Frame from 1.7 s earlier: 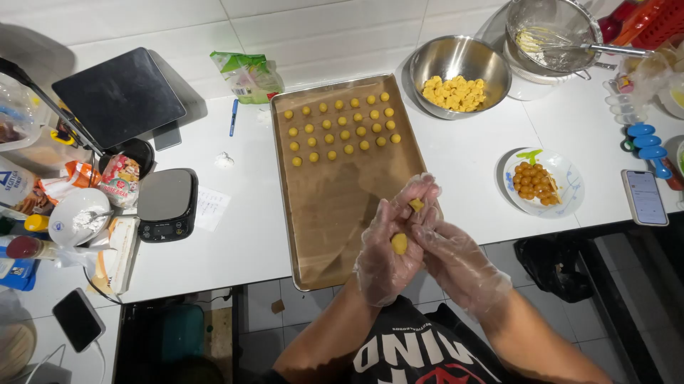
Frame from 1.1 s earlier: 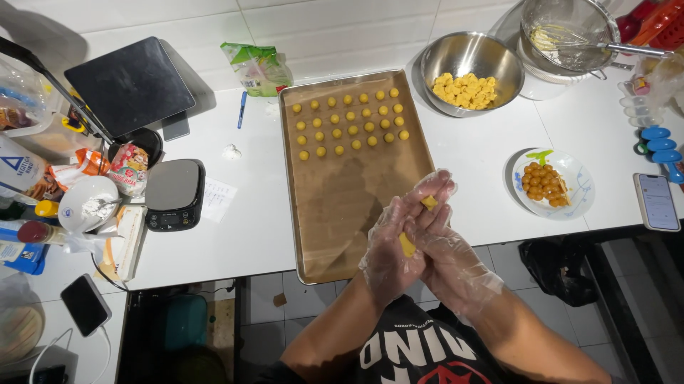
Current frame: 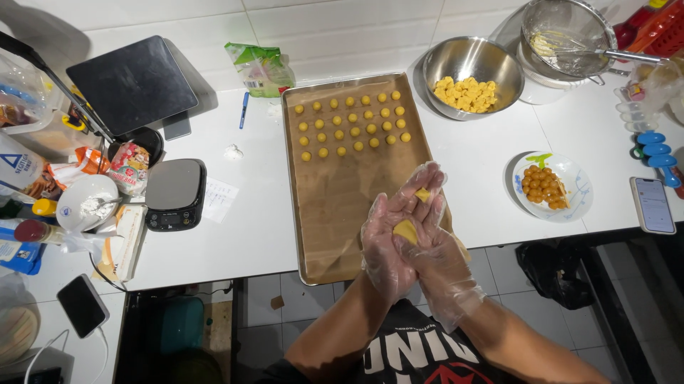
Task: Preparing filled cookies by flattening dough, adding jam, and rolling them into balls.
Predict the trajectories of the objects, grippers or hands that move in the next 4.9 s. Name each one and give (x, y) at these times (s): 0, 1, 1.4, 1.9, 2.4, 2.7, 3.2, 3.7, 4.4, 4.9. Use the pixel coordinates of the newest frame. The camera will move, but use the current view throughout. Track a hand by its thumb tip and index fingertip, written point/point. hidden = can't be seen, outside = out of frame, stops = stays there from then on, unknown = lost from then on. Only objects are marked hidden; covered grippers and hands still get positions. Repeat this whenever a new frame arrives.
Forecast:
large yellow dough piece: (405, 231) (388, 240) (415, 241) (483, 209) (475, 205) (476, 207) (479, 209) (470, 214) (531, 194) (548, 194)
small yellow dough piece: (422, 195) (406, 203) (433, 205) (490, 175) (474, 170) (474, 171) (476, 173) (466, 179) (544, 156) (563, 154)
wooden toothpick: hidden hidden hidden hidden (555, 197) (557, 201) (549, 196) (552, 197) (570, 196) (563, 191)
left hand: (383, 194)/(430, 171) (360, 203)/(411, 184) (394, 197)/(437, 185) (467, 171)/(482, 162) (457, 171)/(463, 158) (457, 172)/(463, 159) (460, 177)/(464, 162) (451, 182)/(453, 167) (486, 157)/(546, 137) (510, 154)/(559, 136)
right hand: (395, 240)/(393, 224) (381, 239)/(370, 229) (489, 226)/(473, 207) (575, 202)/(577, 198) (559, 205)/(560, 207) (568, 213)/(567, 215) (559, 207)/(556, 210) (559, 205)/(554, 205) (582, 196)/(587, 186) (589, 192)/(577, 185)

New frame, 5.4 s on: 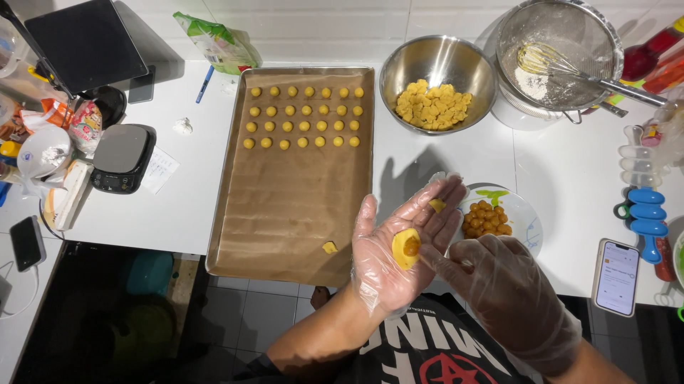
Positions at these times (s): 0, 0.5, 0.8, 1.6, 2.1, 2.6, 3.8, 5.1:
large yellow dough piece: (405, 249) (398, 247) (395, 250) (394, 262) (390, 266) (314, 266) (237, 265) (211, 264)
small yellow dough piece: (436, 205) (429, 202) (425, 205) (425, 216) (417, 223) hidden (246, 268) hidden
wooden toothpick: hidden hidden hidden (513, 206) hidden hidden (322, 215) (322, 215)
orange-brown jam ball: (411, 246) (402, 244) (398, 247) (396, 259) (391, 263) (315, 265) (238, 263) hidden
left hand: (374, 193)/(443, 183) (366, 192)/(433, 180) (361, 194)/(430, 180) (362, 206)/(433, 193) (356, 213)/(417, 199) (285, 211)/(354, 202) (226, 214)/(274, 216) (199, 210)/(266, 216)
right hand: (451, 264)/(422, 245) (463, 257)/(425, 242) (464, 252)/(422, 232) (528, 221)/(525, 212) (421, 237)/(430, 205) (366, 229)/(358, 222) (242, 273)/(249, 254) (190, 283)/(181, 274)

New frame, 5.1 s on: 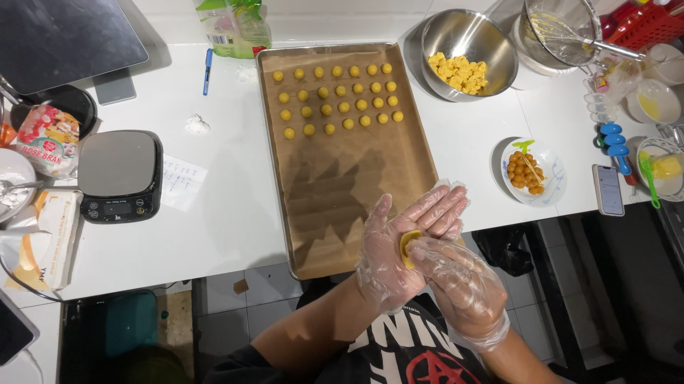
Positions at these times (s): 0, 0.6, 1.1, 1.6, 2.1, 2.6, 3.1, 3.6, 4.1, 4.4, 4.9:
large yellow dough piece: (409, 249) (413, 245) (411, 242) (414, 250) (417, 248) (411, 252) (408, 250) (408, 252) (415, 254) (417, 256) (433, 233)
left hand: (389, 194)/(451, 186) (388, 193)/(448, 178) (379, 195)/(427, 168) (420, 226)/(430, 170) (416, 229)/(433, 175) (412, 235)/(435, 182) (405, 215)/(432, 185) (396, 204)/(443, 185) (388, 201)/(426, 172) (408, 214)/(403, 185) (426, 239)/(417, 219)
right hand: (421, 269)/(421, 260) (418, 260)/(424, 246) (411, 257)/(418, 236) (415, 251)/(418, 236) (423, 250)/(423, 236) (417, 259)/(424, 235) (415, 255)/(415, 248) (424, 264)/(429, 252) (428, 264)/(431, 229) (417, 267)/(415, 246) (441, 241)/(433, 223)

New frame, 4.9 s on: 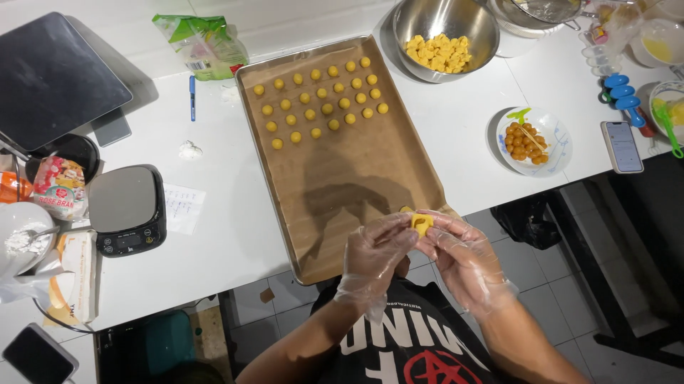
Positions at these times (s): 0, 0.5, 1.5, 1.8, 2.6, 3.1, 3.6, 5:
large yellow dough piece: (421, 224) (422, 225) (422, 229) (421, 222) (431, 220) (432, 221) (434, 222) (438, 233)
left hand: (414, 230)/(404, 211) (422, 229)/(412, 217) (428, 230)/(418, 211) (425, 223)/(424, 206) (425, 221)/(427, 214) (433, 236)/(425, 215) (434, 238)/(430, 217) (451, 245)/(442, 216)
right hand: (429, 231)/(419, 213) (420, 236)/(424, 212) (439, 229)/(428, 210) (422, 244)/(432, 213) (425, 238)/(442, 215) (435, 237)/(443, 222) (436, 234)/(441, 219) (442, 249)/(455, 219)

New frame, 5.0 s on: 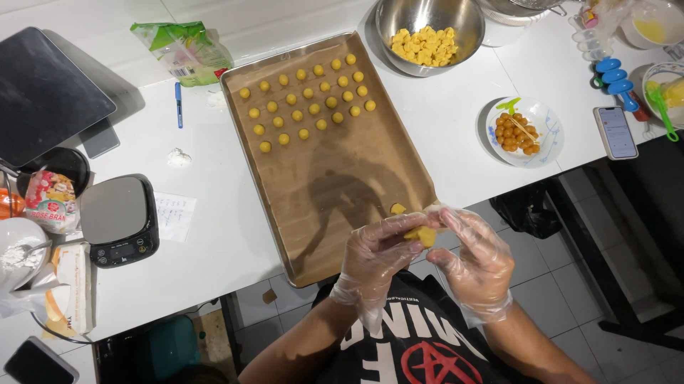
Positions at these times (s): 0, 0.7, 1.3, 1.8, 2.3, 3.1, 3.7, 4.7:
large yellow dough piece: (422, 235) (425, 237) (425, 242) (422, 240) (448, 227) (547, 215) (536, 206) (491, 225)
left hand: (435, 246)/(426, 217) (422, 252)/(415, 231) (428, 248)/(424, 238) (424, 248)/(420, 235) (432, 201)/(456, 180) (520, 182)/(527, 144) (534, 166)/(521, 136) (481, 180)/(482, 135)
right hand: (427, 250)/(437, 221) (419, 257)/(432, 230) (429, 252)/(428, 235) (418, 255)/(423, 235) (455, 239)/(467, 224) (552, 228)/(547, 215) (548, 211)/(524, 190) (513, 220)/(485, 210)

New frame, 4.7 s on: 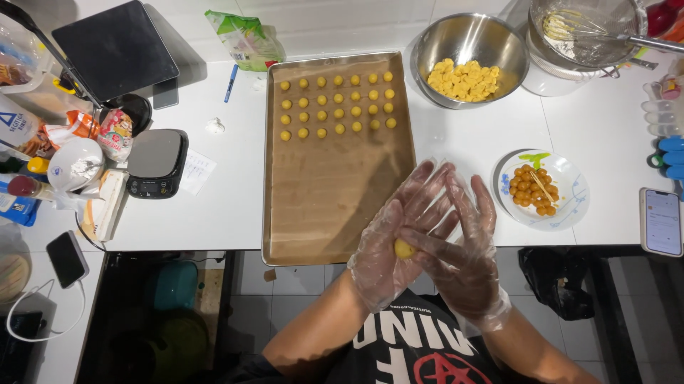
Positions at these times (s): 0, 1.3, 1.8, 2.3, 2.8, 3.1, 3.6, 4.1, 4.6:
large yellow dough piece: (404, 249) (377, 263) (391, 266) (408, 258) (455, 259) (465, 272) (467, 276) (462, 271) hidden
left hand: (396, 201)/(430, 164) (384, 226)/(398, 178) (371, 215)/(411, 187) (369, 218)/(413, 194) (420, 230)/(456, 205) (434, 225)/(458, 197) (441, 239)/(459, 197) (428, 226)/(462, 199) (427, 228)/(462, 200)
right hand: (426, 250)/(406, 234) (390, 265)/(387, 255) (407, 297)/(405, 251) (439, 309)/(422, 245) (468, 277)/(447, 243) (480, 287)/(453, 250) (490, 275)/(463, 267) (485, 282)/(455, 258) (476, 299)/(450, 274)

